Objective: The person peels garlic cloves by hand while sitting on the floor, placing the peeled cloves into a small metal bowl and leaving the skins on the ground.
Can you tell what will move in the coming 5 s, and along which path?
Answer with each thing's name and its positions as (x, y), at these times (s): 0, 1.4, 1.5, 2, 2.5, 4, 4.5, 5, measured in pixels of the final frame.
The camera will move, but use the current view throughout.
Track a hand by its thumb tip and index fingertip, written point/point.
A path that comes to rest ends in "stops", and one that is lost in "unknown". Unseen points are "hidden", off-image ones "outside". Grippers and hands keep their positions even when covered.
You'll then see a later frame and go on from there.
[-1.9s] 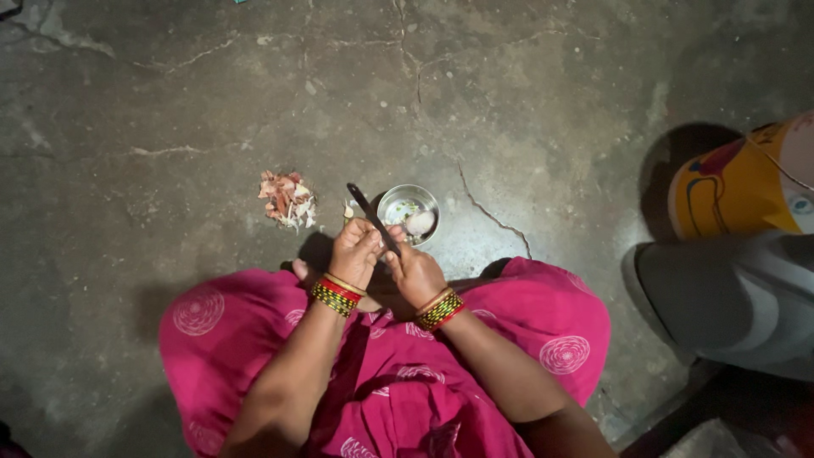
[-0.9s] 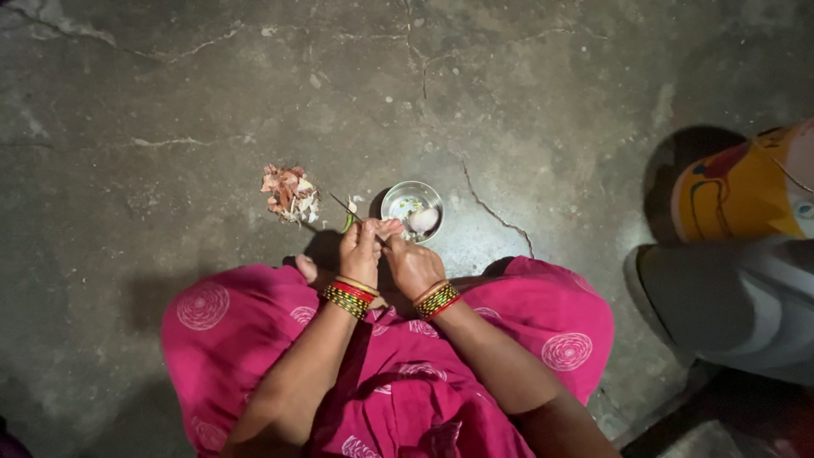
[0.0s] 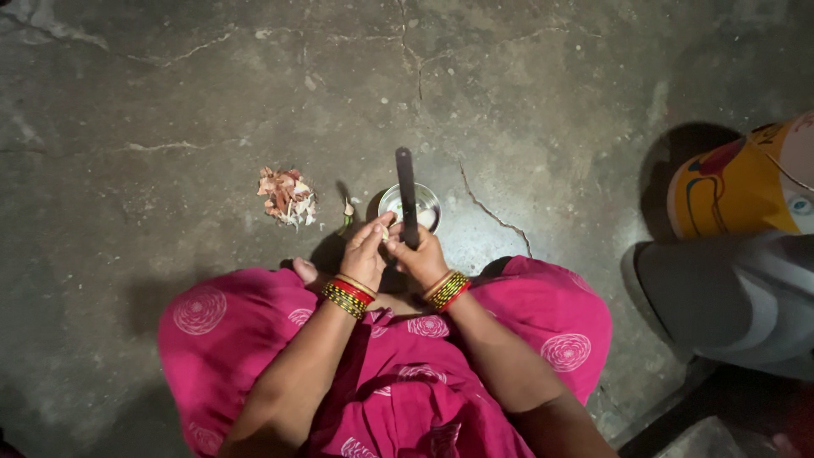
long dark knife: (410, 223) (416, 219) (416, 219) (417, 222) stops
garlic clove: (384, 233) (398, 242) (398, 242) (399, 242) (398, 237) stops
left hand: (375, 225)/(388, 214) (390, 240)/(391, 239) stops
right hand: (392, 242)/(393, 236) (402, 237)/(404, 238) stops

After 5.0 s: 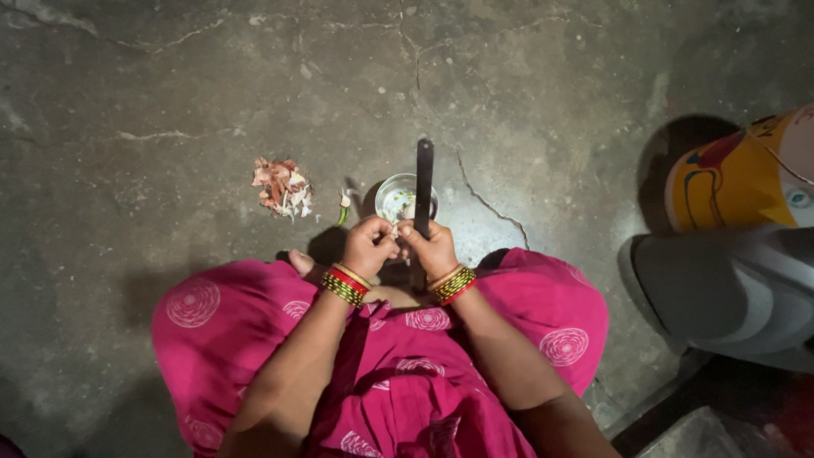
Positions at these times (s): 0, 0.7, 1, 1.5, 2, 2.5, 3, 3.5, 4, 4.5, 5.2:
long dark knife: (422, 216) (442, 215) (439, 212) (435, 209) (431, 207) (445, 205) (440, 203) (437, 207) (432, 208) (468, 187) (437, 201)
garlic clove: (397, 229) (416, 220) (412, 221) (411, 217) (417, 217) (424, 211) (419, 214) (415, 218) (412, 218) (402, 215) (387, 211)
left hand: (393, 236)/(391, 235) (359, 212)/(359, 210) (291, 168)/(295, 172) (266, 179)/(276, 175) (410, 232)/(415, 205) (345, 199)/(346, 199) (369, 225)/(366, 220) (353, 210)/(350, 209) (299, 190)/(292, 175) (355, 216)/(360, 204) (382, 211)/(387, 213)
right hand: (405, 229)/(400, 228) (423, 220)/(420, 216) (417, 224)/(415, 220) (416, 217)/(413, 213) (413, 218)/(413, 215) (428, 211)/(424, 207) (421, 214)/(418, 211) (419, 217)/(417, 215) (417, 218)/(415, 216) (459, 197)/(458, 195) (433, 213)/(428, 204)

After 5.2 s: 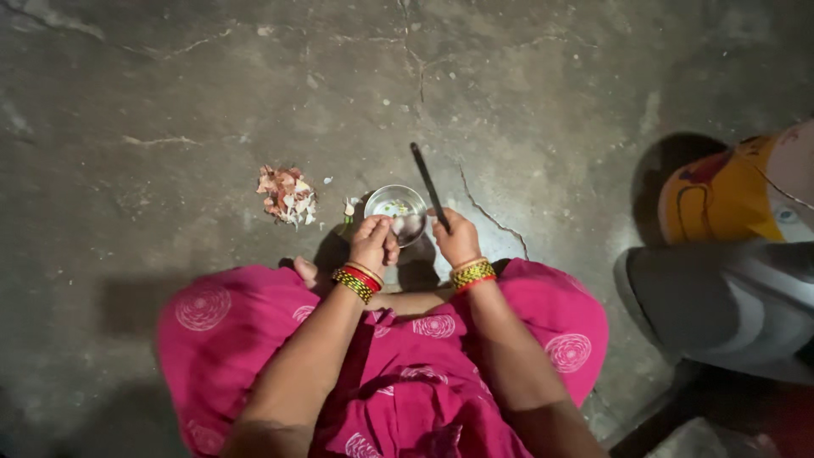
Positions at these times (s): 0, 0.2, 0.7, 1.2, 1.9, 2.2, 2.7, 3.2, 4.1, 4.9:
long dark knife: (439, 211) (431, 219) (413, 235) (393, 228) (397, 232) (398, 231) (394, 233) (397, 231) (398, 231) (392, 225)
right hand: (434, 223)/(429, 214) (439, 235)/(433, 223) (421, 236)/(419, 231) (417, 243)/(414, 237) (421, 243)/(415, 236) (423, 244)/(418, 235) (414, 245)/(412, 239) (418, 242)/(414, 235) (416, 246)/(415, 239) (407, 242)/(407, 240)

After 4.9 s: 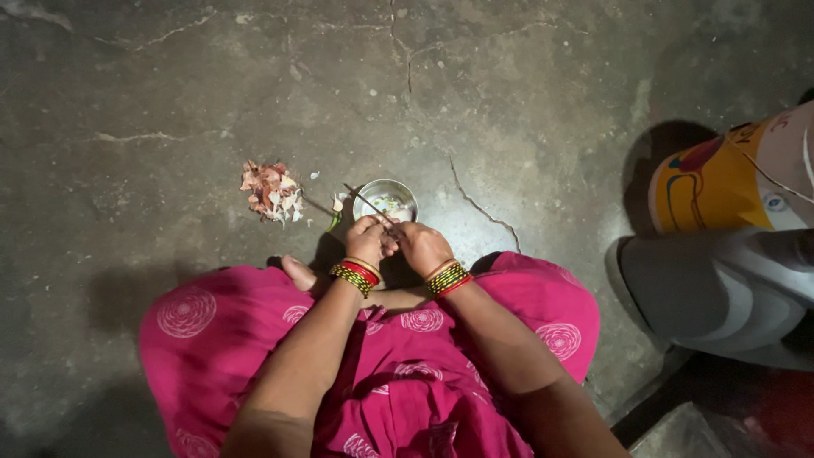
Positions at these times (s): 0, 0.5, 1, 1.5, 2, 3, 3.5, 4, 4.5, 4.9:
long dark knife: (385, 218) (388, 219) (388, 219) (388, 217) (409, 214) (394, 220) (416, 205) (408, 211) (388, 221) (381, 219)
left hand: (382, 223)/(386, 222) (384, 222)/(386, 205) (384, 223)/(387, 207) (383, 221)/(379, 204) (382, 220)/(372, 201) (390, 224)/(391, 220) (393, 223)/(398, 216) (390, 225)/(392, 221) (385, 225)/(383, 221) (382, 224)/(381, 223)
right hand: (401, 235)/(401, 233) (406, 238)/(405, 235) (402, 242)/(400, 233) (400, 240)/(397, 227) (406, 229)/(409, 224) (396, 231)/(398, 219) (402, 220)/(403, 222) (403, 221)/(407, 217) (404, 234)/(406, 232) (404, 234)/(403, 229)

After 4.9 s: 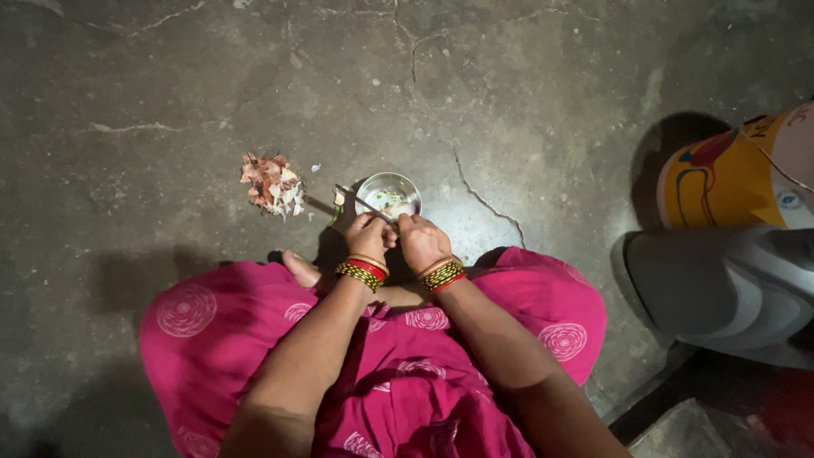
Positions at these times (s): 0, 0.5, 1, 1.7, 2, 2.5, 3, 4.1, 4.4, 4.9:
long dark knife: (382, 214) (388, 213) (406, 209) (408, 204) (412, 202) (412, 202) (415, 198) (388, 214) stops
garlic clove: (384, 218) (387, 215) (388, 211) (397, 213) (398, 213) (399, 213) (401, 211) (385, 214) stops

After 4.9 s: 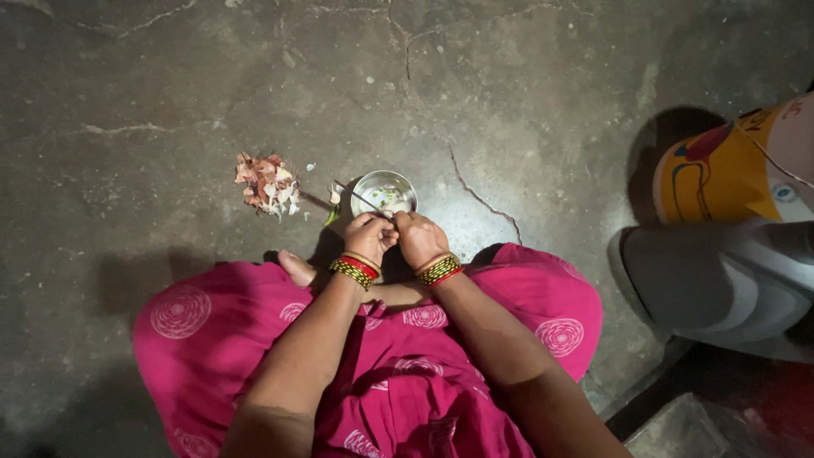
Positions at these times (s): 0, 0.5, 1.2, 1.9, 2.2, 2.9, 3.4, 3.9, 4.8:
long dark knife: (382, 211) (391, 209) (423, 207) (431, 212) (433, 210) (421, 212) (426, 200) (403, 211) (384, 221)
garlic clove: hidden hidden hidden (415, 227) (415, 225) (410, 223) (386, 216) stops
left hand: (386, 220)/(385, 218) (381, 215)/(383, 213) (383, 213)/(382, 194) (392, 214)/(385, 220) (393, 212)/(383, 212) (404, 224)/(408, 215) (386, 209)/(383, 207) (379, 223)/(384, 218) (381, 216)/(385, 213)
right hand: (402, 227)/(402, 223) (398, 224)/(402, 222) (410, 211)/(404, 217) (419, 215)/(408, 211) (424, 210)/(410, 209) (414, 216)/(407, 213) (422, 209)/(417, 201) (413, 226)/(413, 220) (405, 231)/(402, 229)

